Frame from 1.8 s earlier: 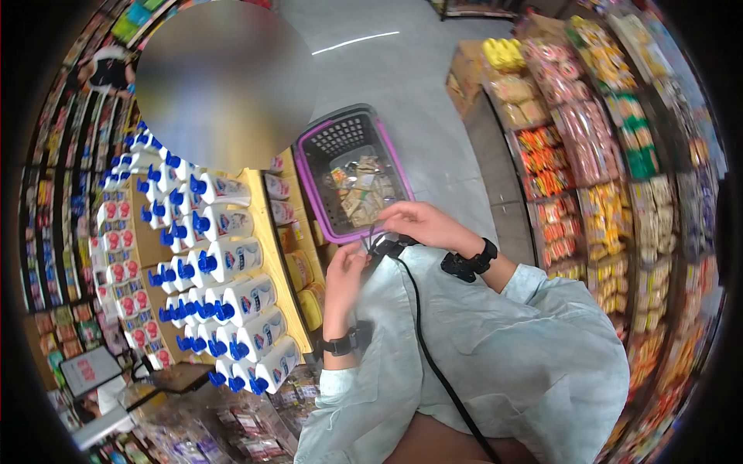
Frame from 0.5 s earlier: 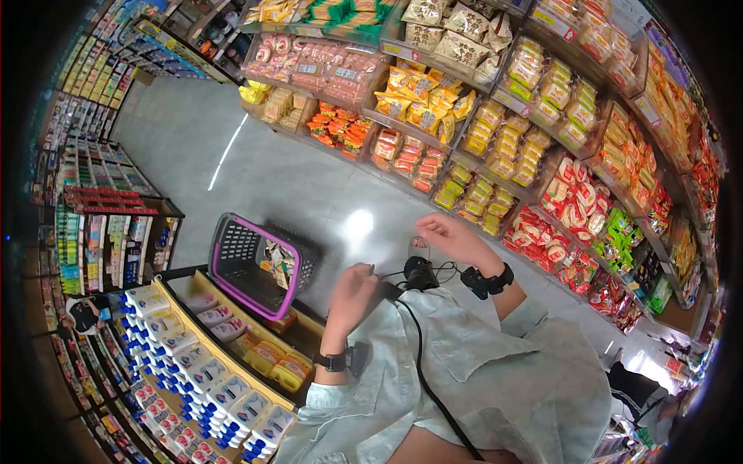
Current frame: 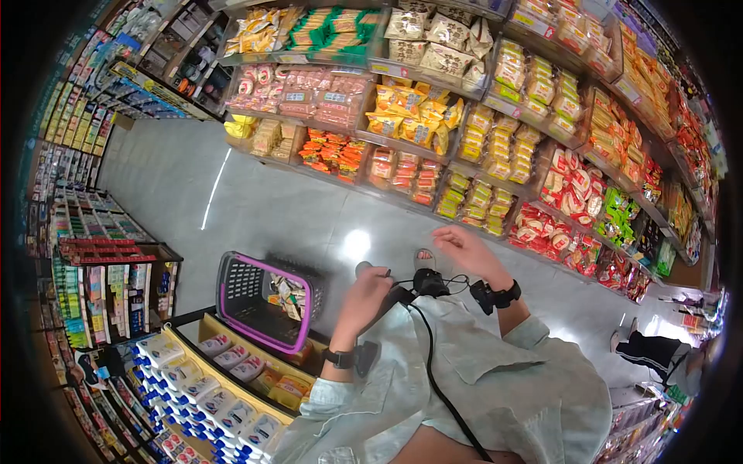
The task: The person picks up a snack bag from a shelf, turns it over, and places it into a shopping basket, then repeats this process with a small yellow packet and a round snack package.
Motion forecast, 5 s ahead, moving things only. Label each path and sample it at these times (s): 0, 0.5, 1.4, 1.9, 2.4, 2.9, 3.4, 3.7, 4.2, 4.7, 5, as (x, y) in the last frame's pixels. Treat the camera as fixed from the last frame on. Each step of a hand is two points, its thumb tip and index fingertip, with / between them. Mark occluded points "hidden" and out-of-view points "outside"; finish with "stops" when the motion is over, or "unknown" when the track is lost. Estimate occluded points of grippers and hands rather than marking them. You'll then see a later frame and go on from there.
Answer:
cream snack bag with brown lettering: (479, 38) (479, 38) (479, 38) (476, 31) (307, 207) (316, 279) (358, 314) (422, 341) (420, 353) (308, 348) (269, 351)
left hand: (385, 283)/(384, 272) (312, 273)/(316, 264) (352, 162)/(351, 156) (348, 163)/(350, 155) (313, 218)/(305, 192) (314, 286)/(314, 269) (356, 324)/(357, 301) (418, 357)/(416, 334) (420, 370)/(414, 348) (305, 362)/(305, 349) (271, 365)/(273, 356)
right hand: (440, 244)/(435, 236) (380, 238)/(380, 230) (461, 53)/(475, 43) (465, 47)/(481, 39) (326, 204)/(319, 205) (323, 291)/(332, 269) (360, 331)/(366, 306) (436, 343)/(435, 327) (436, 343)/(432, 337) (322, 345)/(320, 335) (282, 357)/(280, 341)

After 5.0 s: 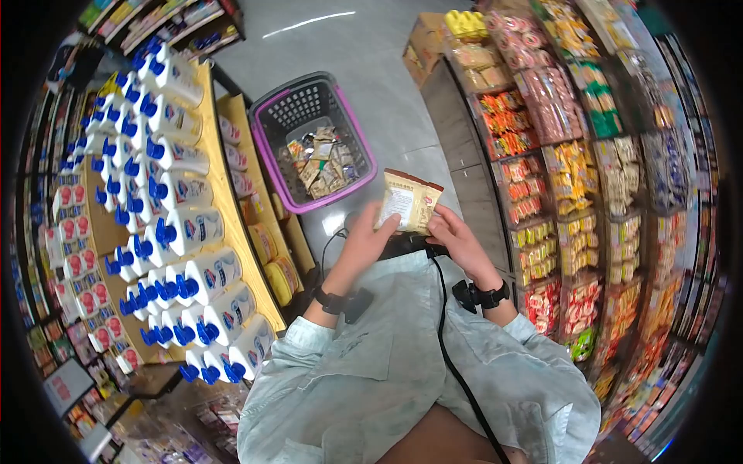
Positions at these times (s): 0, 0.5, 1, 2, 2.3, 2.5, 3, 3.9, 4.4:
cream snack bag with brown lettering: (409, 202) (354, 148) (329, 131) hidden hidden hidden hidden hidden hidden
left hand: (398, 217)/(392, 208) (355, 167)/(349, 163) (344, 172)/(333, 167) (528, 270)/(519, 270) (560, 294)/(555, 295) (565, 295)/(561, 296) (579, 233)/(575, 235) (597, 176)/(596, 176) (628, 163)/(623, 142)
right hand: (431, 223)/(427, 205) (387, 150)/(374, 136) (361, 140)/(349, 132) (486, 279)/(491, 254) (544, 299)/(542, 288) (544, 303)/(545, 284) (562, 232)/(562, 221) (591, 182)/(591, 178) (628, 168)/(631, 166)

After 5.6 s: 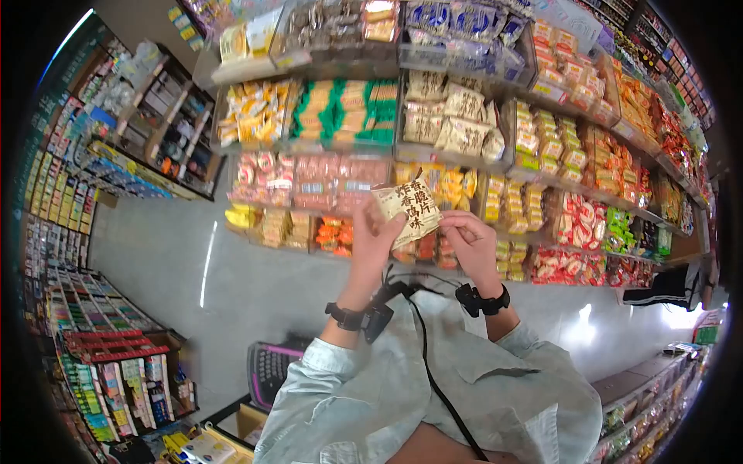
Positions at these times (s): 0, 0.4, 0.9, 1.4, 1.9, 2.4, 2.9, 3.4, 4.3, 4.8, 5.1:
cream snack bag with brown lettering: (407, 210) (402, 320) (425, 380) (460, 417) (411, 447) (360, 459) (321, 461) (284, 451) (308, 453) hidden hidden
left hand: (400, 217)/(382, 197) (385, 327)/(385, 314) (415, 377)/(416, 373) (444, 427)/(447, 424) (389, 456)/(393, 454) outside outside outside/(287, 460) (329, 459)/(326, 453) (364, 429)/(362, 423) (413, 381)/(413, 374)
right hand: (447, 226)/(442, 220) (422, 337)/(424, 312) (436, 378)/(433, 373) (465, 402)/(466, 405) (410, 440)/(413, 441) outside/(345, 461) outside/(304, 454) (289, 460)/(275, 446) (342, 459)/(336, 451) (387, 430)/(382, 423) (423, 375)/(418, 369)

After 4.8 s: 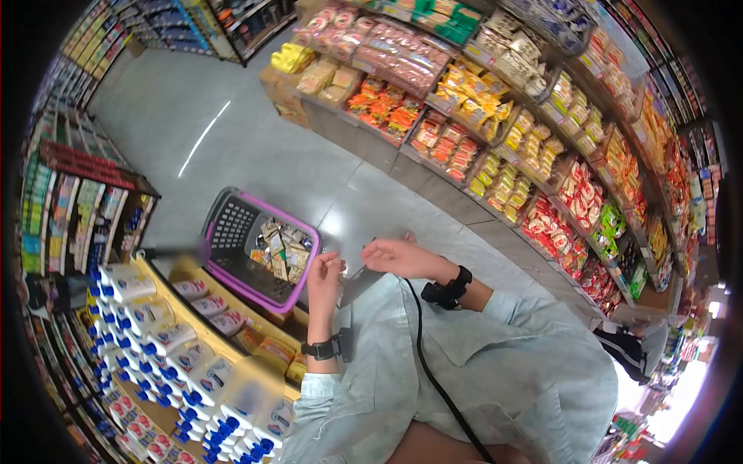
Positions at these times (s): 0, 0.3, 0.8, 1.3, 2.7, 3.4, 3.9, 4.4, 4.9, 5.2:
cream snack bag with brown lettering: (513, 66) (513, 66) (513, 66) (513, 66) (519, 65) (428, 158) (422, 192) (436, 239) (399, 251) (366, 253)
left hand: (337, 262)/(336, 255) (414, 219)/(415, 214) (398, 175)/(400, 175) (384, 129)/(387, 131) (532, 54)/(529, 43) (435, 106)/(434, 96) (423, 138)/(421, 135) (457, 224)/(450, 222) (411, 252)/(413, 250) (344, 288)/(332, 274)
right hand: (369, 264)/(363, 257) (432, 207)/(425, 206) (426, 168)/(419, 166) (443, 132)/(439, 131) (538, 60)/(546, 58) (449, 103)/(450, 102) (435, 129)/(438, 131) (475, 198)/(472, 199) (450, 242)/(439, 231) (384, 270)/(373, 267)

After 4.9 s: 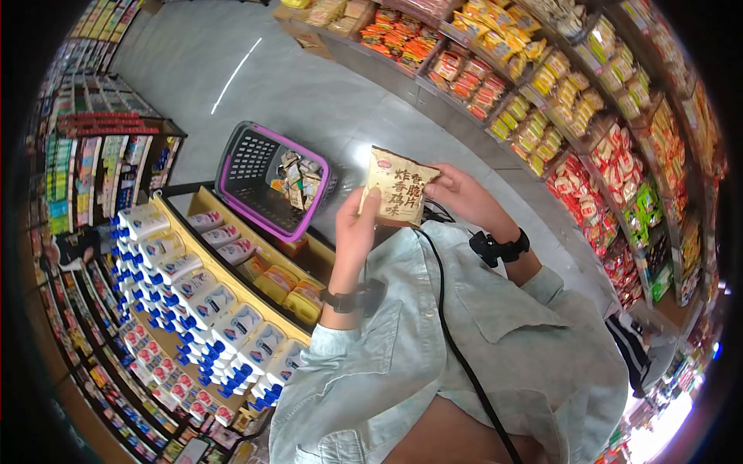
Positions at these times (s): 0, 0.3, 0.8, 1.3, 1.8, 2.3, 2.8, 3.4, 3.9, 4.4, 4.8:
cream snack bag with brown lettering: (397, 188) (360, 189) (319, 205) (279, 204) (280, 199) (280, 199) hidden hidden hidden hidden hidden
left hand: (375, 192)/(384, 190) (305, 225)/(298, 210) (270, 250)/(262, 240) (234, 224)/(226, 221) (227, 231)/(224, 229) (251, 242)/(248, 235) (302, 222)/(304, 214) (416, 133)/(414, 127) (428, 93)/(429, 90) (381, 64)/(387, 65) (433, 40)/(438, 40)
right hand: (429, 186)/(420, 172) (346, 210)/(343, 205) (274, 241)/(277, 228) (222, 195)/(224, 190) (212, 194)/(214, 194) (247, 205)/(247, 203) (330, 204)/(328, 198) (448, 109)/(440, 107) (451, 84)/(445, 82) (417, 56)/(416, 55) (473, 43)/(473, 43)

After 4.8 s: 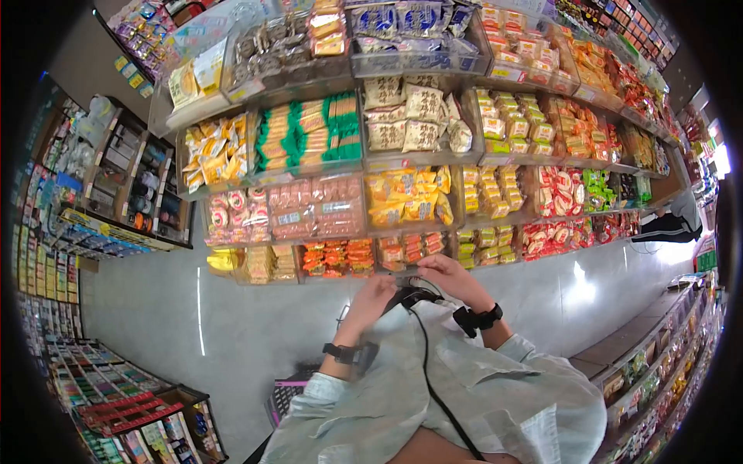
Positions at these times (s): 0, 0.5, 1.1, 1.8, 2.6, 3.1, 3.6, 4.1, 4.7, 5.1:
cream snack bag with brown lettering: (387, 136) (387, 136) (392, 124) (395, 319) (454, 387) (508, 414) (505, 431) (487, 436) (467, 420) (411, 438)
left hand: (391, 287)/(392, 280) (393, 142)/(383, 127) (395, 131)/(379, 109) (366, 322)/(368, 321) (429, 387)/(430, 385) (509, 409)/(504, 409) (504, 436)/(500, 432) (492, 454)/(482, 442) (477, 437)/(464, 428) (421, 455)/(406, 447)
right hand: (423, 271)/(420, 265) (416, 135)/(415, 126) (408, 128)/(405, 119) (399, 306)/(396, 285) (460, 371)/(462, 366) (513, 402)/(513, 397) (506, 424)/(505, 419) (495, 433)/(495, 429) (463, 415)/(461, 409) (430, 439)/(420, 432)

